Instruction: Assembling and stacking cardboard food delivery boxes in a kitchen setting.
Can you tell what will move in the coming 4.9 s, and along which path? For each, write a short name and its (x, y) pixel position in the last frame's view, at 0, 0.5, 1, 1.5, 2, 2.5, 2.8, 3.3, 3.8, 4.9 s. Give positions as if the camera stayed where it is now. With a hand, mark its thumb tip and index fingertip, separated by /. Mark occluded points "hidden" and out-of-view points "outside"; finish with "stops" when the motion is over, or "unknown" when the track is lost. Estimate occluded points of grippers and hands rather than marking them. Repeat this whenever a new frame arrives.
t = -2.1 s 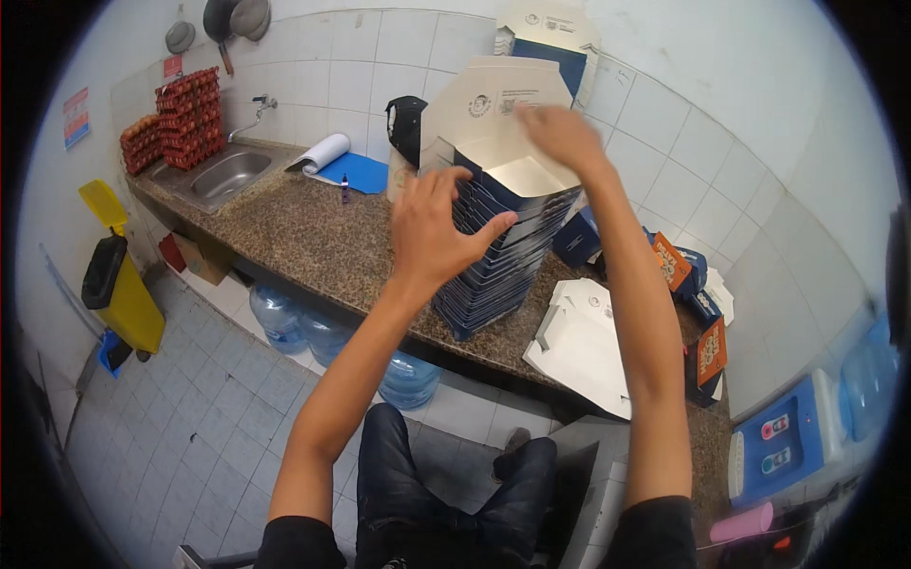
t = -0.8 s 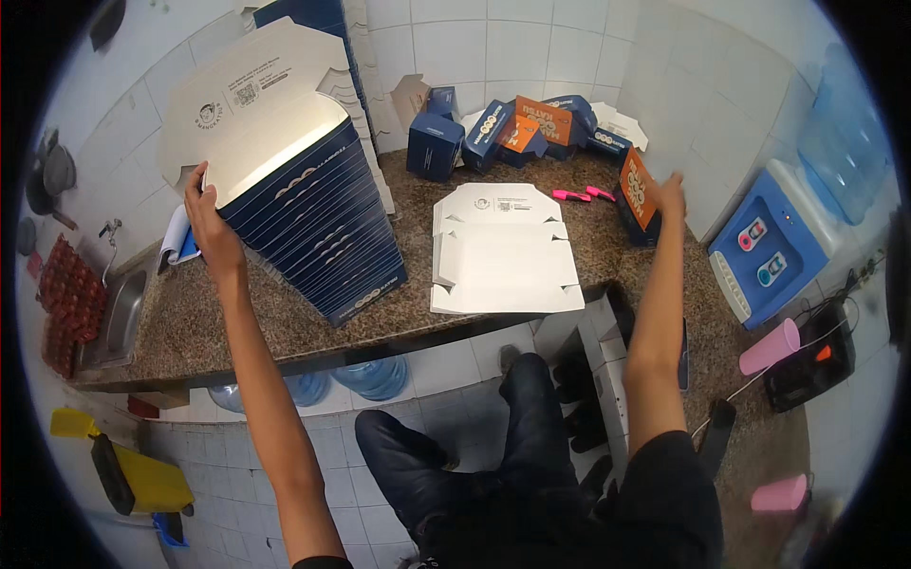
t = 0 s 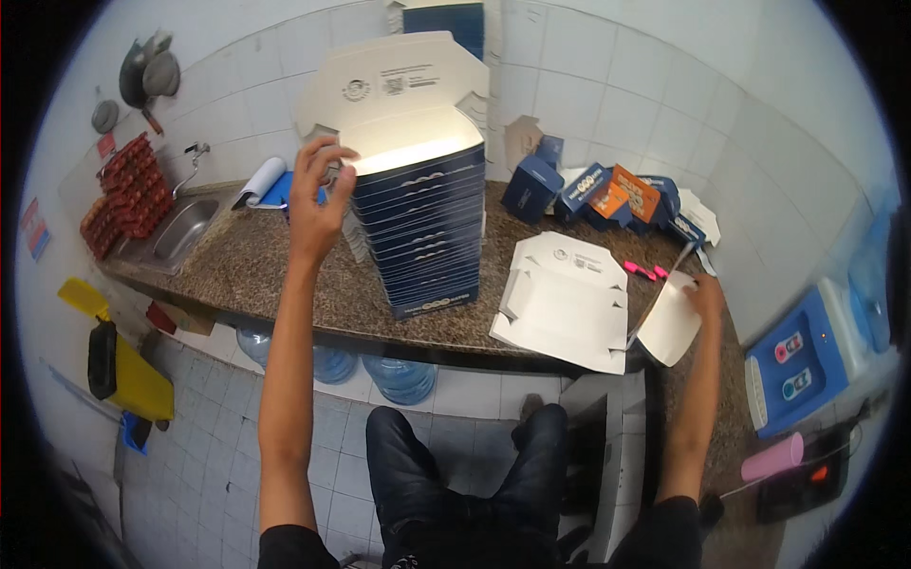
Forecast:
navy and orange food box: (669, 316) (395, 97) (397, 110) (380, 99) (399, 113) (411, 130) (411, 130) (411, 130) (411, 130) hidden
navy and orange food box: (531, 189) (531, 189) (531, 189) (531, 189) (531, 189) (531, 189) (528, 188) (542, 261) (574, 293) (390, 100)
left hand: (346, 167)/(346, 153) (395, 217)/(375, 188) (389, 188)/(371, 187) (414, 201)/(360, 156) (409, 204)/(348, 155) (404, 208)/(348, 165) (410, 211)/(375, 157) (409, 220)/(386, 184) (407, 207)/(392, 174) (406, 179)/(386, 184)
right hand: (681, 289)/(692, 274) (480, 97)/(485, 85) (476, 116)/(482, 95) (369, 134)/(393, 128) (352, 161)/(378, 163) (505, 77)/(508, 103) (543, 176)/(563, 164) (520, 316)/(526, 276) (608, 301)/(622, 289) (417, 118)/(444, 113)

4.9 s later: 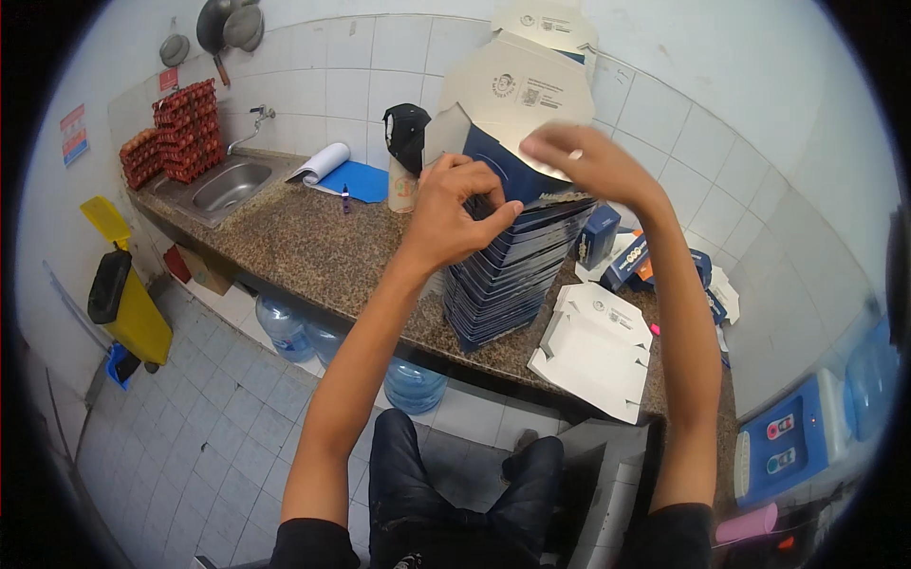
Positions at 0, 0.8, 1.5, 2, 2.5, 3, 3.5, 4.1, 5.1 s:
navy and orange food box: (515, 135) (525, 138) (530, 137) (523, 142) (508, 152) (512, 156) (521, 161) stops
left hand: (513, 211)/(493, 210) (517, 232)/(465, 174) (510, 236)/(463, 180) (513, 240)/(465, 181) (525, 238)/(470, 179) (497, 191)/(487, 170) (519, 215)/(466, 175) (519, 246)/(448, 206) (531, 219)/(508, 181)
right hand: (533, 158)/(551, 158) (486, 159)/(495, 144) (484, 165)/(492, 155) (489, 176)/(491, 167) (533, 118)/(541, 133) (560, 142)/(562, 157) (562, 144)/(562, 164) (562, 153)/(567, 165) (601, 176)/(586, 193)

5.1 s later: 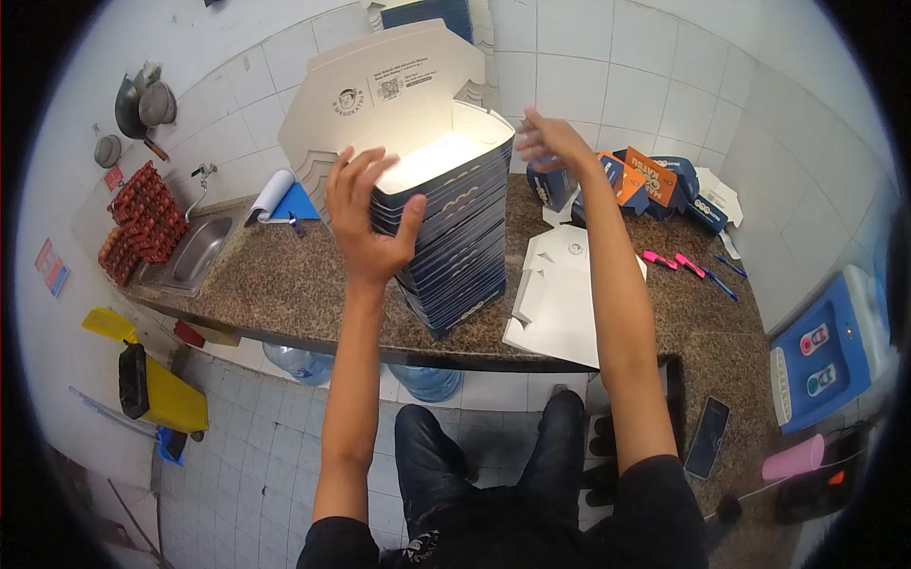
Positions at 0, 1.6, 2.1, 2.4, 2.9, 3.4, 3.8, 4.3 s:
navy and orange food box: (551, 186) (407, 101) (408, 104) (403, 109) (412, 115) (410, 128) stops
navy and orange food box: (609, 172) (609, 172) (609, 172) (609, 172) (609, 172) (609, 172) (609, 172) (588, 178)
left hand: (425, 199)/(381, 170) (404, 212)/(376, 194) (398, 199)/(383, 198) (405, 199)/(370, 181) (417, 203)/(354, 161) (398, 198)/(358, 174) (424, 215)/(410, 169) (420, 230)/(406, 194)
right hand: (526, 112)/(521, 134) (471, 98)/(474, 88) (441, 100)/(454, 83) (399, 170)/(422, 165) (364, 161)/(387, 160) (410, 75)/(447, 85) (537, 109)/(541, 111) (610, 208)/(614, 206)

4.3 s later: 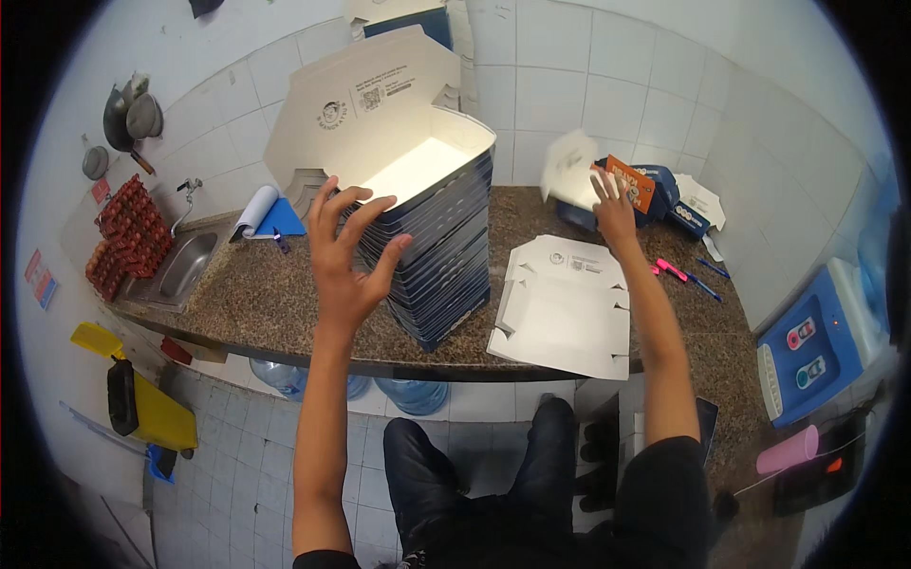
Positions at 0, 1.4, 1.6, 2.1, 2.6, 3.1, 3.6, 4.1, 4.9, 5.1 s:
navy and orange food box: (574, 185) (408, 115) (405, 114) (369, 125) (397, 115) (412, 134) stops
navy and orange food box: (615, 202) (615, 202) (615, 202) (615, 202) (615, 202) (615, 202) (615, 202) (616, 192) (565, 262) (584, 274)
left hand: (407, 239)/(393, 203) (398, 212)/(371, 198) (400, 195)/(375, 197) (401, 205)/(365, 185) (415, 218)/(348, 166) (403, 213)/(340, 168) (442, 217)/(416, 163) (412, 226)/(395, 192) stops
right hand: (596, 214)/(601, 212) (473, 108)/(480, 87) (479, 109)/(487, 88) (391, 175)/(416, 173) (361, 164)/(378, 160) (379, 98)/(408, 106) (557, 125)/(561, 138) (627, 208)/(640, 221) (587, 239)/(593, 220) (588, 257)/(585, 231)

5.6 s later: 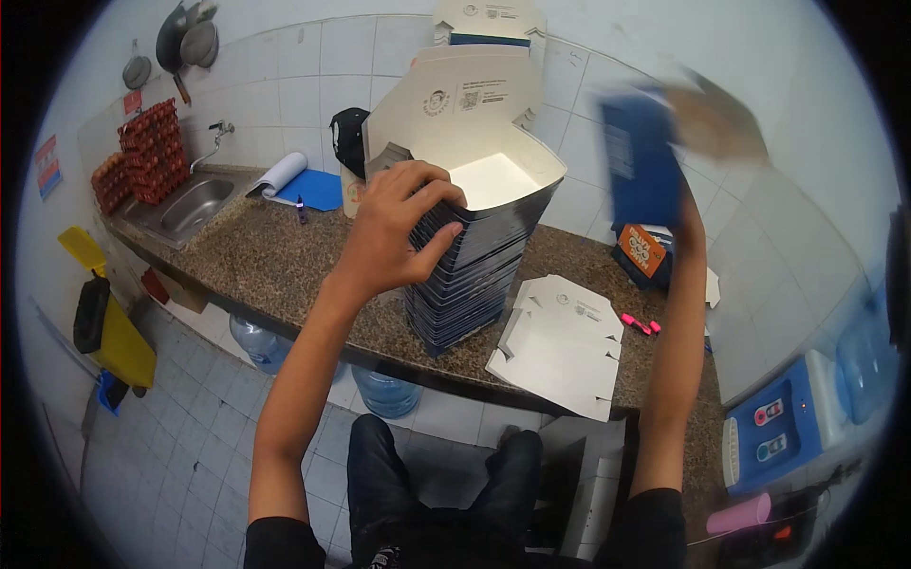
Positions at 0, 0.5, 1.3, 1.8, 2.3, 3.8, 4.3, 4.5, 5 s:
navy and orange food box: (655, 154) (439, 128) (373, 148) (445, 141) (496, 142) (495, 152) stops
navy and orange food box: (642, 253) (642, 253) (642, 253) (642, 253) (642, 253) (631, 295) (640, 330) (678, 341) (619, 335)
navy and orange food box: (683, 260) (683, 260) (683, 260) (683, 260) (683, 260) (580, 289) (573, 324) (587, 339) (560, 358)
left hand: (455, 231)/(453, 206) (479, 207)/(456, 199) (486, 228)/(436, 161) (484, 227)/(423, 155) (503, 225)/(502, 173) (495, 292)/(476, 240) (550, 374)/(530, 340) (531, 335)/(534, 312) (540, 397)/(540, 379)
right hand: (631, 169)/(631, 144) (552, 146)/(557, 125) (453, 142)/(461, 136) (435, 159)/(443, 164) (535, 106)/(539, 131) (581, 347)/(600, 325) (618, 382)/(614, 378) (650, 390)/(652, 384) (622, 376)/(628, 377)

